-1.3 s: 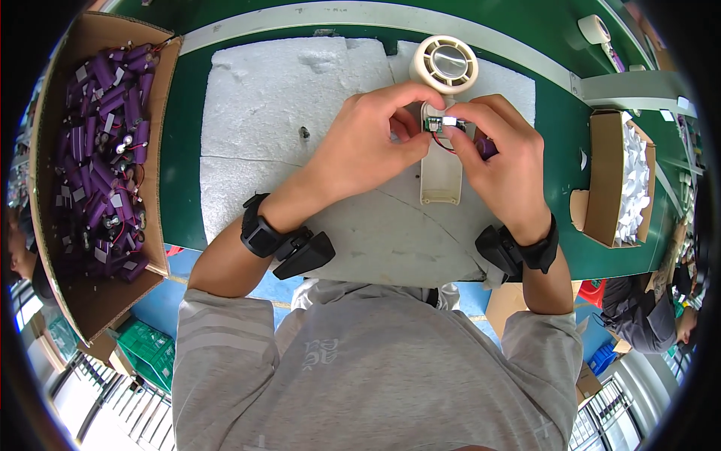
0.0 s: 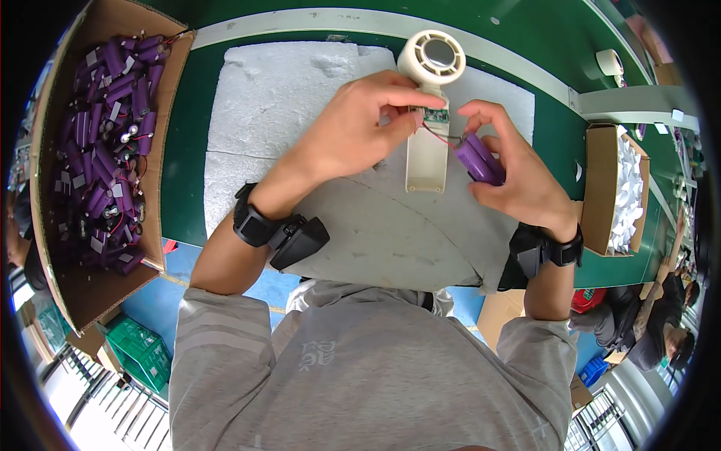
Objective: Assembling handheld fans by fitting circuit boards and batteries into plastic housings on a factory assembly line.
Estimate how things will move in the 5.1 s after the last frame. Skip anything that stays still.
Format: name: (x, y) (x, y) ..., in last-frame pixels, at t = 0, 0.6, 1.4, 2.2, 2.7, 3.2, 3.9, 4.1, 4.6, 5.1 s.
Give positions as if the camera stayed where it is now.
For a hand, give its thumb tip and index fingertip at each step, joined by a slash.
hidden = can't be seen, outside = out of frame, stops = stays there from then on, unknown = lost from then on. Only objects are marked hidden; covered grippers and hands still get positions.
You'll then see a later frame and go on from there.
purple battery pack with wires: (480, 160) (455, 128) (453, 126) (450, 126) (452, 126) (455, 121) (470, 168) (468, 158) (423, 159) (417, 148)
white handheld fan housing with circuit board: (429, 115) (417, 108) (414, 107) (413, 105) (412, 105) (412, 104) (419, 108) stops
left hand: (420, 122)/(446, 108) (401, 117)/(423, 97) (396, 118)/(419, 97) (394, 117)/(418, 95) (393, 118)/(416, 96) (390, 116)/(411, 95) (412, 125)/(429, 100) (414, 124)/(430, 99) (410, 119)/(430, 98) (408, 115)/(429, 96)
right hand: (463, 172)/(461, 119) (477, 139)/(483, 130) (471, 141)/(477, 145) (473, 137)/(479, 139) (472, 129)/(475, 125) (465, 117)/(468, 96) (483, 217)/(441, 126) (477, 209)/(442, 119) (426, 199)/(423, 130) (419, 182)/(424, 147)

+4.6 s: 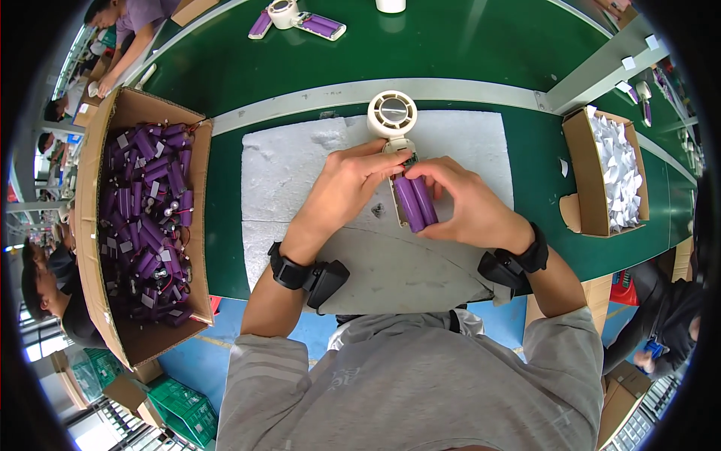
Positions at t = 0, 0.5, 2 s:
left hand: (397, 171)/(408, 150) (394, 168)/(407, 149) (405, 195)/(415, 152)
right hand: (425, 234)/(409, 178) (418, 221)/(413, 192) (420, 222)/(409, 174)

